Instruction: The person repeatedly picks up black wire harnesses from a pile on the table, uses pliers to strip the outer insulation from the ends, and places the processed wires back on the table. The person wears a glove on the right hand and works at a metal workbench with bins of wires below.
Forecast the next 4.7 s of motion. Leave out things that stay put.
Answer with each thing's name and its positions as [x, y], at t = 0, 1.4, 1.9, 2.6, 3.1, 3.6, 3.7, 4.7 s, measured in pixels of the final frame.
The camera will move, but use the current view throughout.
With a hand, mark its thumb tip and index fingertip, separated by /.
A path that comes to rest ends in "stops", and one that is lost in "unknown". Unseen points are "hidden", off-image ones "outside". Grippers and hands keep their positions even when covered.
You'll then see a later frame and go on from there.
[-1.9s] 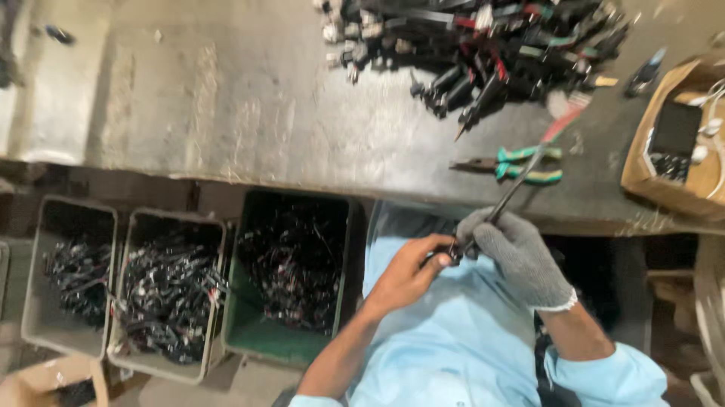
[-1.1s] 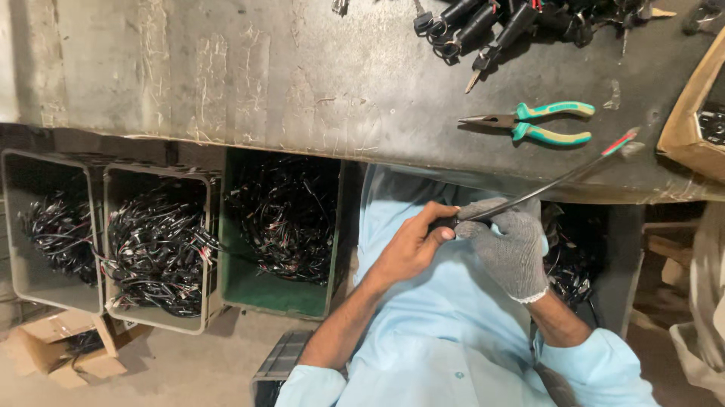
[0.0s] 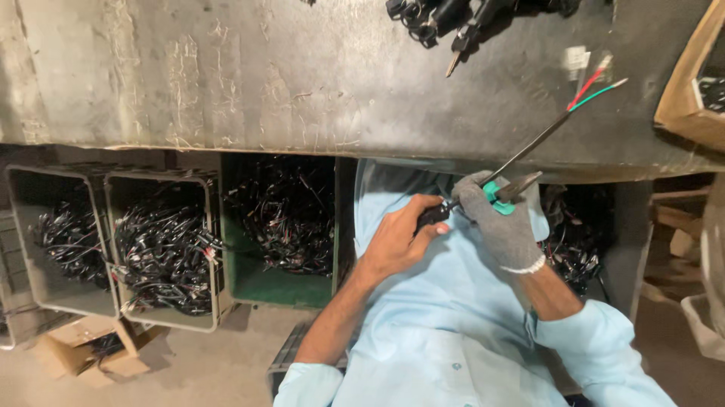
green and yellow needle-nose pliers: [501, 198] [462, 216] [460, 214] [448, 205] [470, 210] [485, 158] [514, 107] [487, 141]
black wire harness with red and green leads: [523, 153] [524, 150] [522, 151] [517, 153] [511, 155] [220, 242] [251, 245] hidden
left hand: [440, 225]/[438, 198] [430, 207]/[426, 184] [428, 204]/[422, 181] [428, 202]/[416, 175] [449, 218]/[431, 186] [311, 231]/[297, 231] [319, 240]/[295, 240] [412, 52]/outside
right hand: [464, 193]/[462, 196] [443, 227]/[462, 211] [443, 223]/[464, 211] [431, 213]/[439, 200] [453, 221]/[460, 197] [471, 165]/[470, 147] [481, 118]/[498, 89] [457, 160]/[485, 114]

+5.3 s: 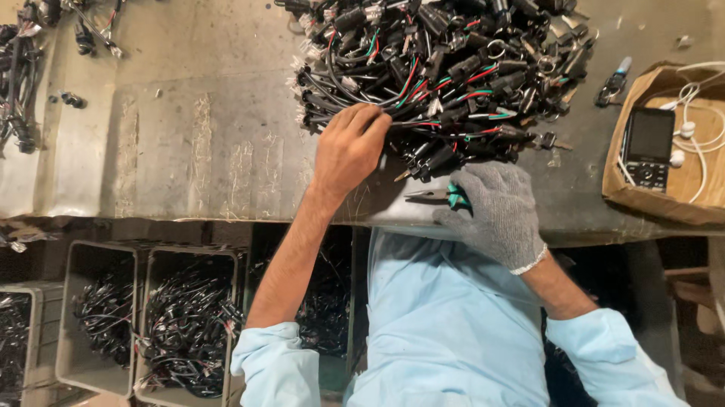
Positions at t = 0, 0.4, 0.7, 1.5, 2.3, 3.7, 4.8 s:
black wire harness with red and green leads: [368, 116] [362, 96] [334, 112] [305, 202] [420, 250] [517, 243] [500, 224]
left hand: [382, 127]/[388, 110] [387, 85]/[396, 76] [389, 98]/[383, 92] [348, 201]/[337, 193] [444, 270]/[458, 251] [431, 274]/[435, 267] [451, 290]/[450, 274]
right hand: [438, 215]/[455, 178] [441, 219]/[456, 180] [449, 219]/[462, 181] [608, 192]/[661, 171] [468, 282]/[462, 258] [450, 276]/[445, 264] [455, 284]/[453, 273]

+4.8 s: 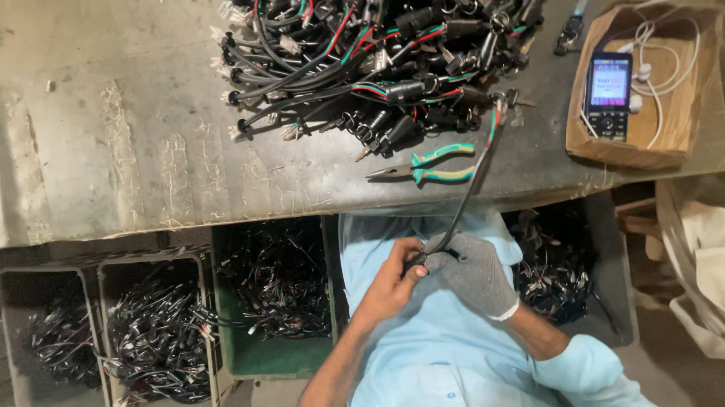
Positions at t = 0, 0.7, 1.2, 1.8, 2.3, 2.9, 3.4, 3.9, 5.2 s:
green and yellow needle-nose pliers: [419, 168] [419, 168] [419, 168] [419, 168] [421, 176] [463, 228] [438, 254] [444, 254] [434, 256]
black wire harness with red and green leads: [467, 194] [466, 193] [433, 183] [419, 159] [416, 163] [470, 178] [469, 189] [492, 218] [460, 179]
left hand: [425, 268]/[422, 251] [424, 273]/[422, 254] [387, 242]/[396, 235] [367, 229]/[375, 224] [365, 226]/[373, 217] [413, 262]/[406, 239] [420, 271]/[410, 251] [413, 275]/[414, 258] [404, 252]/[396, 233]
right hand: [429, 263]/[425, 252] [432, 268]/[433, 250] [545, 181]/[583, 153] [587, 166]/[626, 137] [410, 215]/[430, 166] [430, 227]/[422, 228] [424, 262]/[425, 236] [434, 257]/[436, 247] [419, 265]/[431, 251]

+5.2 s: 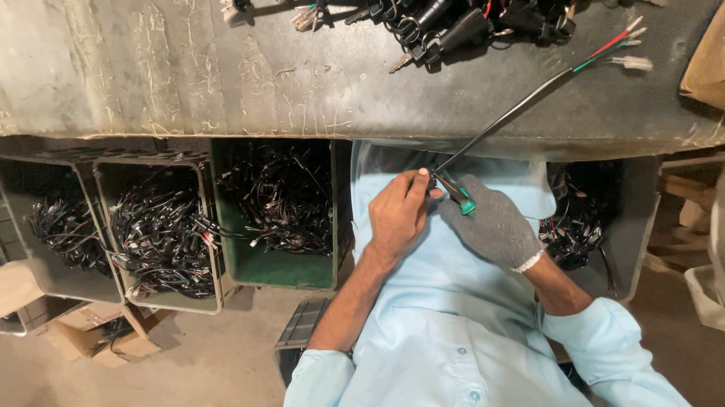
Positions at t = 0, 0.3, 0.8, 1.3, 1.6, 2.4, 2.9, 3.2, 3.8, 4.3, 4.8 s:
green and yellow needle-nose pliers: [461, 198] [458, 195] [471, 193] [456, 186] [502, 82] [515, 75] stops
black wire harness with red and green leads: [519, 107] [521, 113] [539, 122] [460, 80] [228, 252] hidden hidden hidden hidden hidden hidden
left hand: [429, 190]/[426, 168] [428, 181]/[422, 164] [432, 200]/[432, 182] [408, 190]/[389, 171] [271, 219]/[266, 222] [285, 49]/[233, 6] [296, 48]/[244, 20] [293, 45]/[246, 19] stops
right hand: [443, 206]/[459, 192] [445, 205]/[459, 190] [455, 204]/[455, 182] [441, 204]/[445, 171] [477, 112]/[492, 61] [677, 67]/outside [689, 82]/outside [684, 79]/outside [685, 88]/outside [685, 90]/outside [688, 92]/outside

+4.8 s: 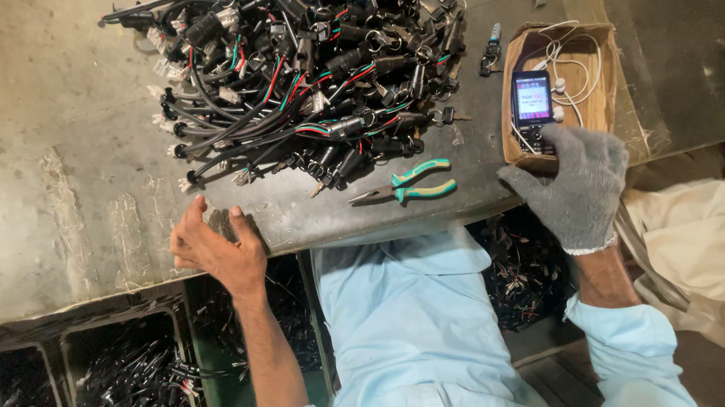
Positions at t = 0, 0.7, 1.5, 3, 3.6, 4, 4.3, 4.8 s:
black wire harness with red and green leads: hidden hidden hidden [233, 121] [176, 49] [333, 283] [378, 251] [393, 285]
left hand: [237, 207]/[202, 199] [236, 207]/[201, 199] [237, 209]/[199, 201] [264, 127]/[248, 108] [186, 44]/[189, 52] [392, 308]/[406, 293] [325, 279]/[329, 256] [329, 277]/[314, 276]
right hand: [507, 177]/[544, 143] [504, 182]/[530, 167] [523, 170]/[568, 138] [504, 185]/[539, 147] [506, 184]/[542, 148] [416, 296]/[420, 248] [422, 267]/[421, 254] [397, 297]/[397, 282]

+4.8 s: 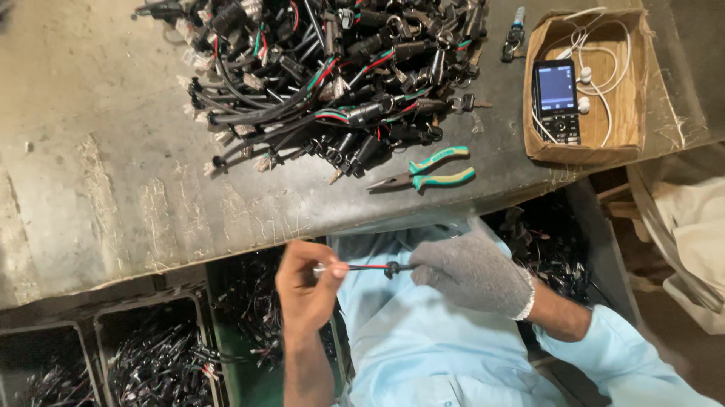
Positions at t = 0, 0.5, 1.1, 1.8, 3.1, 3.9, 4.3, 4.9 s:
black wire harness with red and green leads: [410, 267] [387, 216] [449, 214] [439, 199] [405, 184] stops
left hand: [348, 257]/[333, 256] [356, 279]/[354, 241] [391, 275]/[390, 260] [403, 267]/[402, 253] [365, 256]/[362, 241] [364, 254]/[363, 239] [362, 258]/[359, 243] [364, 254]/[362, 237]
right hand: [414, 279]/[415, 264] [416, 273]/[409, 252] [397, 281]/[400, 264] [434, 262]/[430, 245] [518, 163]/[565, 118] [517, 171]/[565, 114] [531, 166]/[589, 109] [516, 168]/[563, 114]

